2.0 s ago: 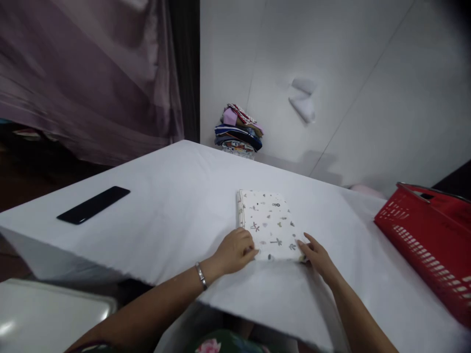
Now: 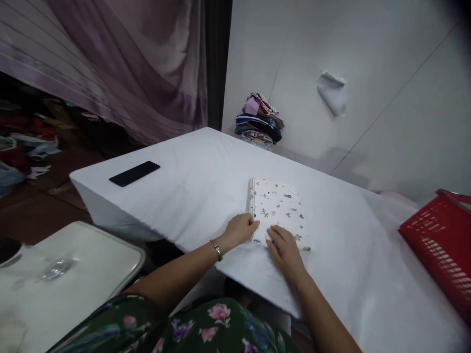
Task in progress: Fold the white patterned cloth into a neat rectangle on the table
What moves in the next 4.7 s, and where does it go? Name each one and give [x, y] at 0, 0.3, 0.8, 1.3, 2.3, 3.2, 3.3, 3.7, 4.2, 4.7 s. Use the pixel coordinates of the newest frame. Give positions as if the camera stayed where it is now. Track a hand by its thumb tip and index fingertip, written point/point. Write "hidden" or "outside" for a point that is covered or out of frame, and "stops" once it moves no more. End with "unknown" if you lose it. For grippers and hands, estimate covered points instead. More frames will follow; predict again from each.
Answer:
left hand: [258, 222]/[251, 229] [260, 217]/[251, 225] [255, 213]/[250, 219] [253, 205]/[249, 209] [255, 190]/[250, 193] unknown
right hand: [270, 242]/[267, 230] [270, 242]/[266, 230] [271, 242]/[266, 230] [270, 242]/[267, 231] [271, 241]/[266, 230] [270, 240]/[266, 229] [270, 240]/[266, 229] [277, 235]/[273, 224] [292, 221]/[293, 210] [277, 216]/[274, 215]

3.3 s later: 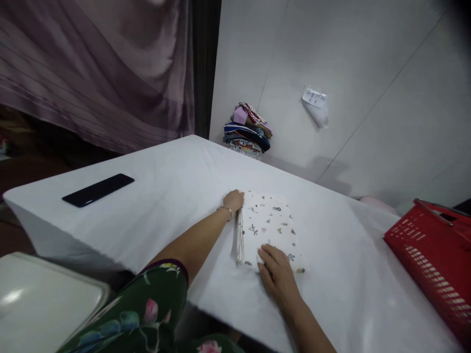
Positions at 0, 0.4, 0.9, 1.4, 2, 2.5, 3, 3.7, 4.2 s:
right hand: [263, 265]/[258, 251] [270, 259]/[266, 245] [285, 238]/[285, 226] [269, 236]/[266, 234] [247, 239]/[246, 244] [241, 243]/[245, 245] [245, 241]/[244, 243] [237, 244]/[244, 246] [245, 243]/[245, 245]

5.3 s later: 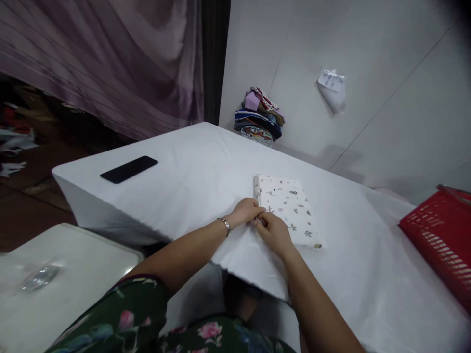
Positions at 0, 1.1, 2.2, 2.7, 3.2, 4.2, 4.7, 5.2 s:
left hand: [265, 210]/[256, 213] [263, 200]/[256, 206] [260, 198]/[256, 199] [262, 188]/[257, 189] [260, 187]/[256, 189] [268, 192]/[268, 184] [266, 192]/[266, 184] [263, 191]/[265, 184]
right hand: [257, 222]/[259, 223] [265, 219]/[261, 221] [260, 221]/[257, 220] [258, 223]/[255, 223] [255, 225]/[254, 227] [255, 224]/[253, 225] [281, 205]/[275, 203] [285, 195]/[289, 188]

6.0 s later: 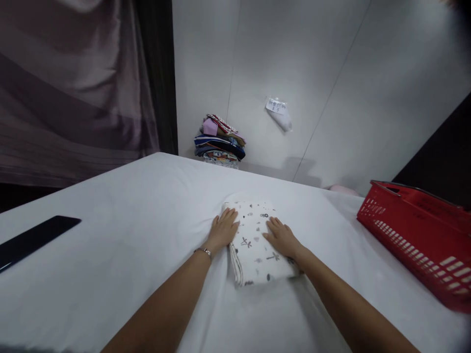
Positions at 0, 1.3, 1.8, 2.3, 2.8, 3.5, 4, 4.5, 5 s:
left hand: [236, 223]/[238, 213] [241, 281]/[236, 289] [247, 282]/[237, 293] [245, 283]/[236, 295] [245, 288]/[236, 300] [244, 289]/[237, 300] [240, 282]/[239, 287] [237, 283]/[239, 294] [242, 288]/[242, 295]
right hand: [265, 233]/[265, 223] [298, 251]/[297, 243] [296, 257]/[292, 249] [259, 273]/[254, 271] [238, 265]/[243, 266] [239, 262]/[239, 268] [244, 262]/[240, 267] [244, 268]/[241, 274] [244, 267]/[241, 273]

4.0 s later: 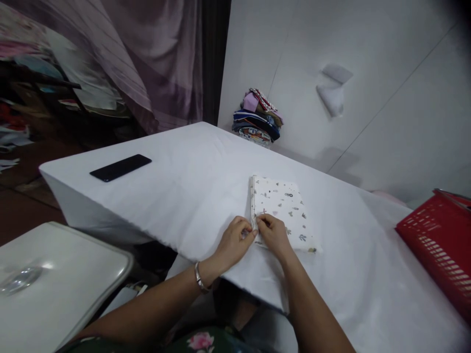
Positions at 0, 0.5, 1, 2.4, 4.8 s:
left hand: [254, 232]/[252, 236] [251, 233]/[251, 241] [255, 237]/[253, 242] [263, 206]/[263, 209] [266, 204]/[265, 195]

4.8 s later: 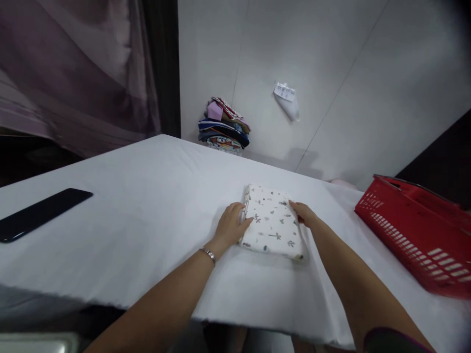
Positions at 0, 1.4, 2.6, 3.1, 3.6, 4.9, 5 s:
white patterned cloth: [271, 222] [250, 230] [250, 235] stops
left hand: [250, 220]/[247, 209] [233, 240]/[234, 228] [233, 223]/[232, 213] stops

